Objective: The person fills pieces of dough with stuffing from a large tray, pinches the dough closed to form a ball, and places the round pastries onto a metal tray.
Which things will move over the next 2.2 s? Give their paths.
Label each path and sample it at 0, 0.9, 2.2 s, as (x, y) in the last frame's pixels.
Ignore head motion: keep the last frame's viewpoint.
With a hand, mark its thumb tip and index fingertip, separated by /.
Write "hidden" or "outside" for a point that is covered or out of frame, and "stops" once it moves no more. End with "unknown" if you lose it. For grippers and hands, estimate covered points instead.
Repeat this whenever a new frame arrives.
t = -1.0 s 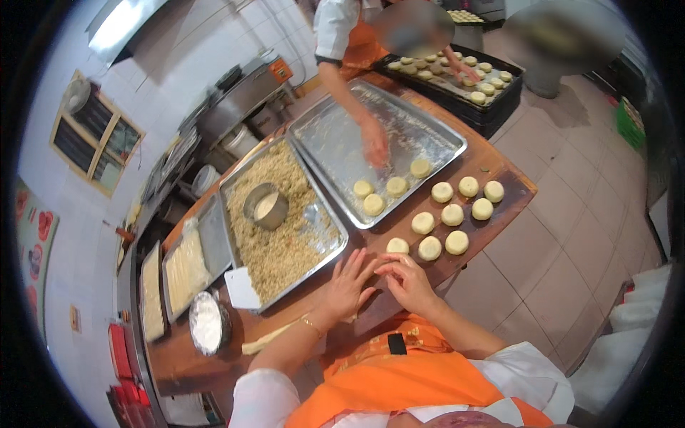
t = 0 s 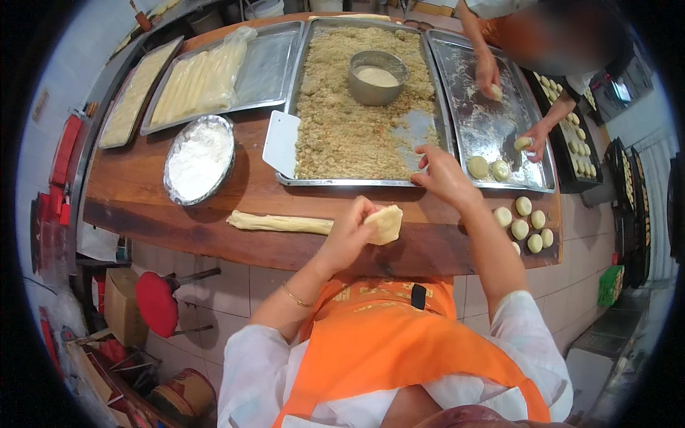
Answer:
flattened piece of dough: (384, 225) (361, 216) (371, 225)
left hand: (372, 222)/(374, 217) (353, 211)/(371, 196) (361, 216)/(377, 205)
right hand: (417, 177)/(420, 157) (362, 146)/(367, 137) (408, 111)/(401, 126)

